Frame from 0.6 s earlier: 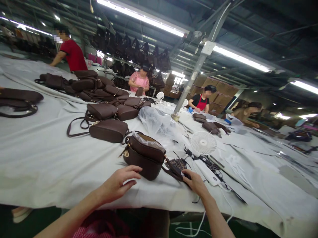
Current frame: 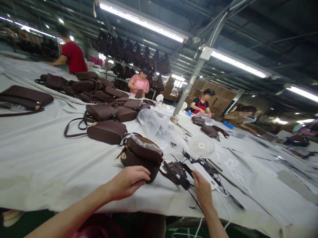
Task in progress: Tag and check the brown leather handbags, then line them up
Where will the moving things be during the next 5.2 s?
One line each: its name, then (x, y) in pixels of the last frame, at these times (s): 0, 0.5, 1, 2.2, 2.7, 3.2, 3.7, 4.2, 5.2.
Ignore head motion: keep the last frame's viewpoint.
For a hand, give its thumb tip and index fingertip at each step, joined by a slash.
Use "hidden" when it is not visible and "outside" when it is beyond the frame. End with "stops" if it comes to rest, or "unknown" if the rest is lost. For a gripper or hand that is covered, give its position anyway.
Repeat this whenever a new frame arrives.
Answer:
brown leather handbag with gold charm: (142, 157) (142, 157) (142, 157) (144, 158) (146, 160) (148, 161) (142, 159) (144, 159) (146, 158)
black hang tag with string: (188, 171) (193, 176) (161, 181) (150, 136) (149, 139) (148, 142) (145, 138) (142, 136) (143, 136)
left hand: (146, 181)/(152, 183) (189, 168)/(190, 169) (151, 175)/(148, 185) (124, 147)/(129, 145) (130, 145)/(133, 146) (131, 143)/(134, 144) (119, 137)/(121, 139) (122, 135)/(124, 136) (127, 137)/(125, 139)
right hand: (192, 174)/(189, 171) (196, 175)/(193, 172) (165, 183)/(164, 180) (147, 126)/(147, 129) (134, 133)/(139, 136) (132, 136)/(135, 139) (125, 133)/(126, 138) (124, 136)/(128, 139) (126, 137)/(129, 141)

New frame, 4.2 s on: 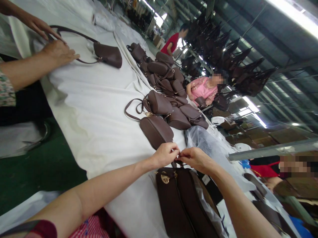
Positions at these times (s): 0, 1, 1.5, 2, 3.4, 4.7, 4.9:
left hand: (177, 152)/(179, 156) (181, 159)/(177, 159) (183, 160)/(176, 159) (183, 160)/(176, 159) (175, 154)/(176, 153) (176, 164)/(176, 161) (176, 161)/(176, 159)
right hand: (181, 158)/(182, 165) (181, 159)/(179, 165) (181, 160)/(180, 164) (181, 159)/(179, 163) (179, 161)/(178, 162) (176, 160)/(174, 161) (176, 160)/(177, 162)

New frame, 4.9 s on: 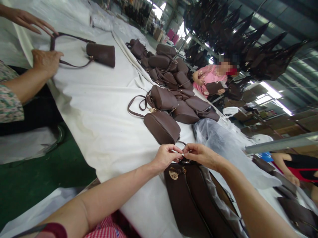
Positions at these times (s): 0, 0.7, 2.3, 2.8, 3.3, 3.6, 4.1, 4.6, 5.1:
brown leather handbag with gold charm: (198, 202) (197, 201) (194, 192) (197, 201) (193, 200) (191, 200) (198, 212) (196, 213) (191, 222)
black hang tag with string: hidden hidden hidden (206, 153) (185, 153) (178, 148) (177, 153) (161, 139) (155, 172)
left hand: (183, 156)/(183, 154) (181, 156)/(183, 153) (179, 151)/(178, 150) (187, 157)/(190, 150) (180, 146)/(183, 145) (183, 150)/(183, 148) (186, 147)/(185, 145) (156, 139)/(161, 132) (178, 164)/(170, 173)
right hand: (183, 156)/(184, 157) (184, 156)/(187, 162) (190, 172)/(189, 171) (221, 148)/(222, 145) (184, 148)/(181, 151) (177, 147)/(178, 149) (184, 155)/(177, 157) (197, 174)/(195, 161) (193, 202)/(190, 189)

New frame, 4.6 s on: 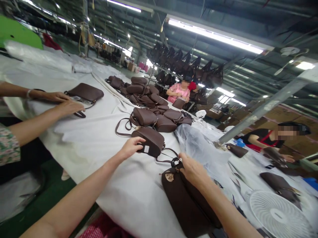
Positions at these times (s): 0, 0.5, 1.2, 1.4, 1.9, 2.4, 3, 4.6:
brown leather handbag with gold charm: (188, 202) (182, 206) (196, 211) (195, 210) (200, 210) (191, 201) (187, 196) (178, 185)
black hang tag with string: (148, 149) (148, 177) (148, 175) (148, 177) (157, 176) (144, 168) hidden (143, 165)
left hand: (144, 150)/(147, 144) (162, 163)/(161, 175) (181, 169)/(187, 156) (183, 165)/(182, 151) (180, 170)/(176, 163) (177, 159)/(179, 160) (174, 158)/(178, 160) (163, 114)/(167, 116)
right hand: (181, 169)/(177, 159) (180, 189)/(176, 181) (190, 170)/(180, 152) (185, 160)/(183, 159) (229, 175)/(231, 174) (235, 171)/(237, 178) (238, 170)/(232, 171) (245, 180)/(244, 187)

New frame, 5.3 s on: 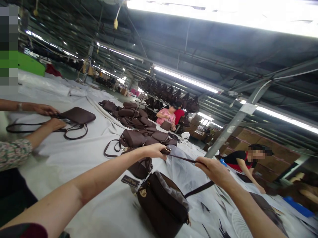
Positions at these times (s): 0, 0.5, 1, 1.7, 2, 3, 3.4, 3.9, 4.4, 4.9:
brown leather handbag with gold charm: (163, 206) (164, 205) (163, 206) (164, 205) (164, 204) (172, 208) (177, 221) (180, 217) (178, 214) (171, 216)
black hang tag with string: (131, 181) (131, 183) (133, 185) (136, 187) (138, 183) (148, 187) hidden hidden hidden (134, 184)
left hand: (169, 160)/(166, 155) (169, 149)/(164, 152) (165, 144)/(165, 149) (183, 174)/(185, 167) (182, 172)/(187, 167) (179, 182)/(174, 179) (184, 189)/(178, 187) (182, 185)/(177, 184) (183, 185)/(177, 184) (185, 185)/(181, 182)
right hand: (194, 162)/(195, 166) (215, 158)/(215, 158) (174, 172)/(168, 169) (184, 169)/(185, 175) (185, 169)/(188, 156) outside outside (191, 214)/(193, 214) outside (206, 220)/(202, 218)

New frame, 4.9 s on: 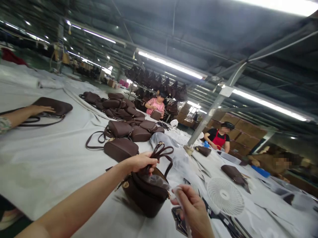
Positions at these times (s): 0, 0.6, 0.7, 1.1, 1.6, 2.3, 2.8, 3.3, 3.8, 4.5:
brown leather handbag with gold charm: (146, 192) (136, 194) (134, 194) (138, 193) (140, 195) (141, 194) (142, 193) (142, 192) (143, 192) (140, 193)
thin white wrapping strip: (182, 204) (154, 181) (151, 179) (155, 174) (158, 174) (159, 167) (162, 164) (161, 168) (163, 169) (158, 167)
left hand: (160, 163)/(158, 162) (156, 168)/(166, 154) (154, 167)/(165, 147) (161, 164)/(165, 154) (159, 155)/(159, 160) (159, 160)/(163, 165) (159, 164)/(166, 160) (160, 169)/(163, 165) (160, 171)/(163, 167) (158, 165)/(160, 162)
right hand: (176, 189)/(175, 188) (156, 161)/(160, 159) (157, 162)/(161, 154) (163, 158)/(165, 154) (156, 163)/(160, 159) (165, 163)/(164, 162) (160, 163)/(166, 160) (160, 165)/(165, 167) (163, 164)/(163, 165) (163, 162)/(164, 167)

